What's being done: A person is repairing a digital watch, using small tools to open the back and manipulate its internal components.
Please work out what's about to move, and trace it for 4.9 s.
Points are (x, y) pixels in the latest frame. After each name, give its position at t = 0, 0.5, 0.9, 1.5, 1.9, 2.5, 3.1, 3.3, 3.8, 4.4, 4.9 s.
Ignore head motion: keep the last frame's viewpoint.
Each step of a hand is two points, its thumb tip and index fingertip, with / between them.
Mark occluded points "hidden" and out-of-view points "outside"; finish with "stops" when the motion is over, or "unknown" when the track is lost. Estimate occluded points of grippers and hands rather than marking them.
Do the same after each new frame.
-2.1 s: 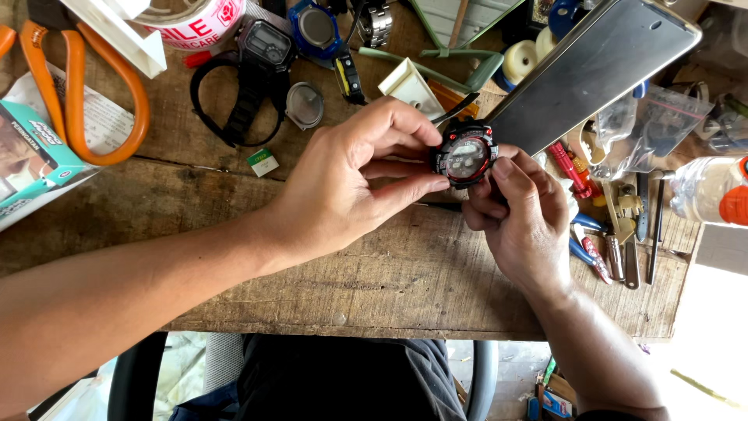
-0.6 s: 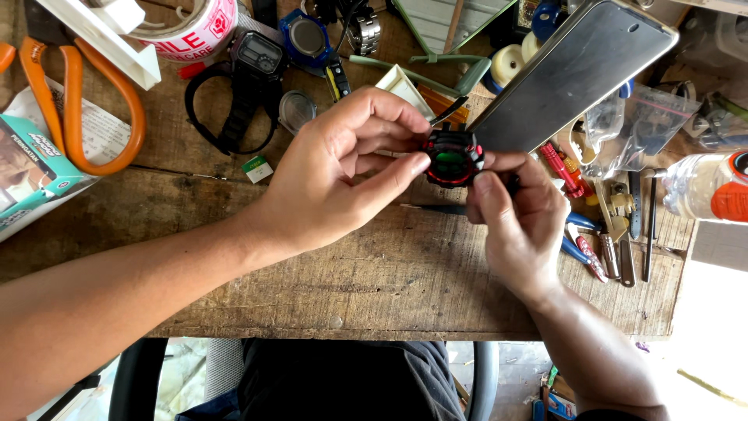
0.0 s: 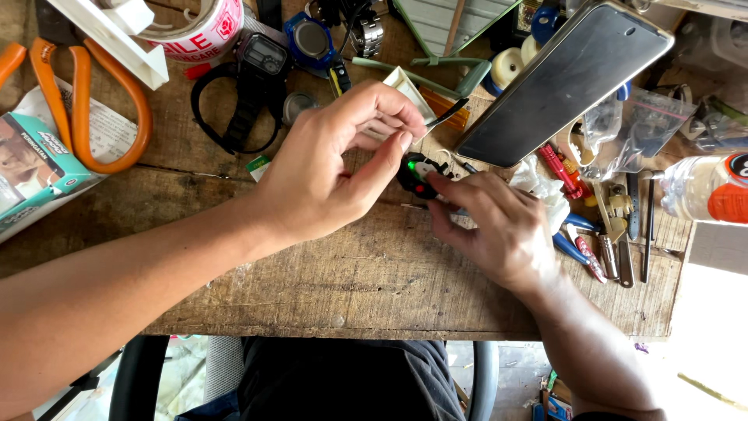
left hand: (412, 141)/(420, 132) (416, 191)/(411, 155) (411, 192)/(398, 178) (408, 182)/(398, 180) (408, 191)/(399, 180) (412, 193)/(410, 158) (412, 207)/(411, 152) (410, 206)/(412, 156) (411, 204)/(410, 156) (415, 207)/(411, 149) (416, 233)/(423, 149)
right hand: (430, 199)/(437, 180) (445, 190)/(443, 175) (431, 183)/(436, 175) (438, 184)/(436, 181) (434, 189)/(438, 186) (440, 172)/(447, 163) (435, 172)/(442, 166) (434, 169)/(441, 162) (441, 166)/(437, 156) (451, 176)/(447, 160) (457, 191)/(445, 186)

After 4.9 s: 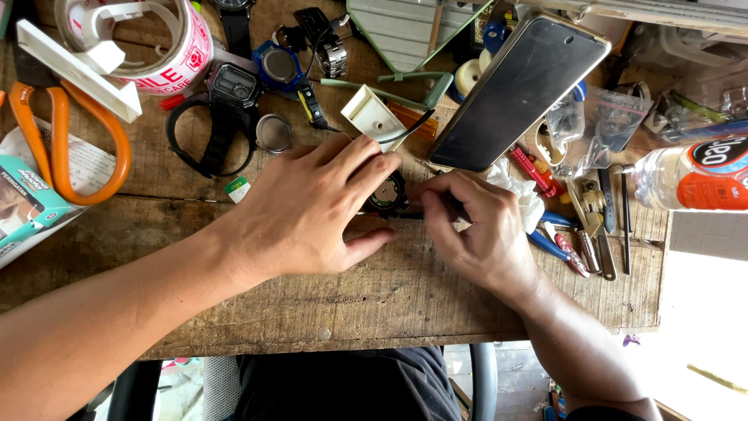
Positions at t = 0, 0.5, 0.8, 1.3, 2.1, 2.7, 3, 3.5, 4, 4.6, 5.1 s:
small black precision screwdriver: hidden (458, 182) (450, 175) (435, 166) (431, 165) (430, 166) (428, 168) (428, 167) (441, 175) (424, 164) (413, 171)
left hand: (393, 240)/(392, 160) (395, 228)/(402, 161) (390, 222)/(397, 165) (390, 217)/(393, 177) (389, 215)/(383, 191) stops
right hand: (428, 198)/(417, 194) (454, 188)/(445, 151) (454, 181)/(471, 167) (438, 172)/(456, 158) (432, 172)/(449, 159) (430, 173)/(449, 159) (430, 174)/(447, 161) (430, 173)/(445, 161) (413, 172)/(429, 167) (425, 167)/(438, 143) (418, 168)/(426, 161)

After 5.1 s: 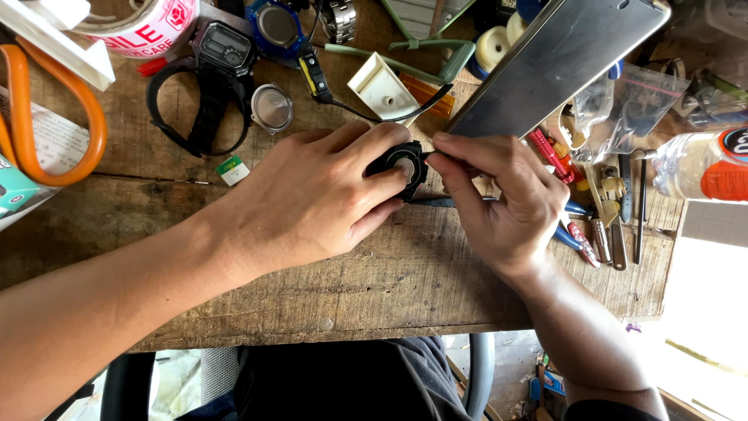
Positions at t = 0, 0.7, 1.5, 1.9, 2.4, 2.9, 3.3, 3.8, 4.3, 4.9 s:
small black precision screwdriver: (430, 156) (431, 155) (431, 155) (430, 159) (433, 157) (435, 155) (437, 153) (449, 156) (446, 158) (433, 174)
right hand: (435, 152)/(445, 145) (431, 152)/(433, 141) (448, 151)/(437, 126) (432, 158)/(433, 132) (426, 156)/(426, 140) (429, 151)/(432, 138) (432, 153)/(441, 135) (448, 154)/(453, 137) (443, 155)/(446, 142) (439, 176)/(435, 164)

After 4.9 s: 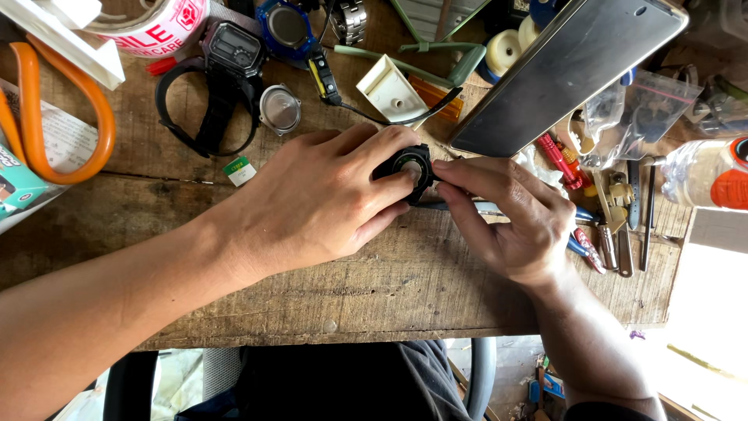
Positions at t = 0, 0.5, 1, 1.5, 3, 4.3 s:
right hand: (448, 180)/(445, 168) (445, 181)/(444, 172) (455, 186)/(444, 173) (452, 172)/(454, 153) (460, 163)/(448, 141) (445, 170)/(447, 158)

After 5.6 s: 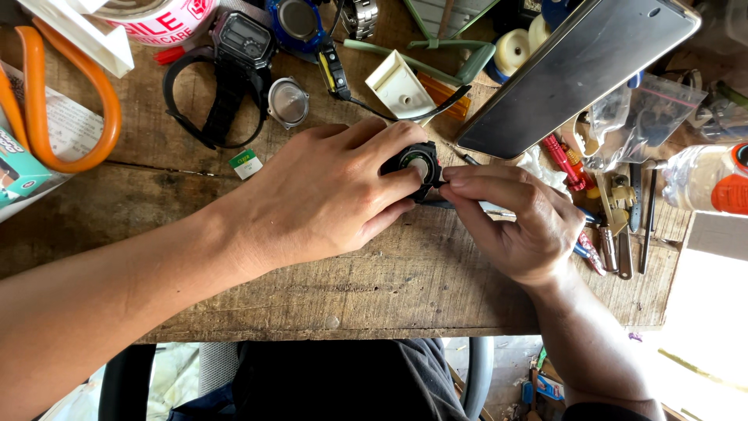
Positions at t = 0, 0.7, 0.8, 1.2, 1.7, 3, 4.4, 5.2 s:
small black precision screwdriver: (444, 182) (444, 185) (444, 186) (446, 182) (444, 187) (460, 186) (448, 187) (445, 185)
left hand: (408, 203)/(404, 178) (409, 204)/(404, 176) (408, 205)/(405, 177) (406, 203)/(400, 181) (405, 202)/(401, 183) (406, 204)/(399, 180) (403, 214)/(408, 161) (406, 215)/(410, 157)
right hand: (447, 186)/(465, 183) (444, 185)/(472, 180) (440, 186)/(465, 182) (461, 178)/(464, 174) (440, 189)/(465, 184) (447, 183)/(477, 173) (456, 191)/(473, 181) (444, 188)/(456, 176)

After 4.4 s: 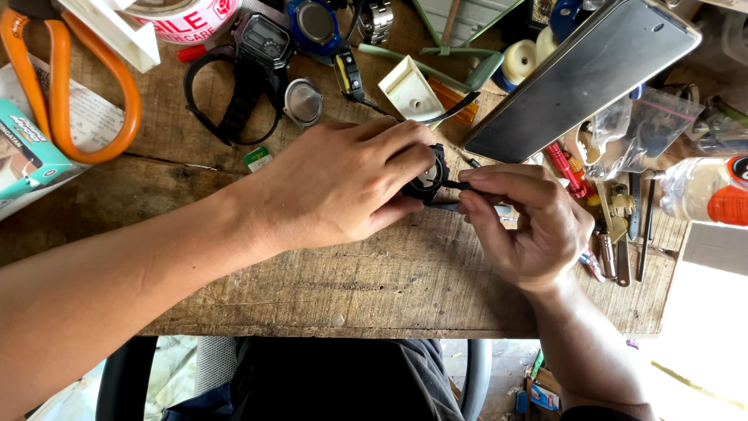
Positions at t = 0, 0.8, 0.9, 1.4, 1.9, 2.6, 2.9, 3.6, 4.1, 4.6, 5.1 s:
small black precision screwdriver: (459, 186) (456, 184) (456, 184) (449, 187) (451, 187) (443, 181) (445, 182) (451, 184) (440, 170) stops
right hand: (467, 190)/(483, 180) (455, 187)/(466, 175) (453, 187)/(467, 175) (450, 191)/(464, 177) (444, 190)/(465, 178) (454, 182)/(451, 164) (440, 188)/(454, 179) (455, 185)/(480, 185) (448, 166)/(461, 165) (454, 172)/(452, 157) (451, 168)/(452, 161)

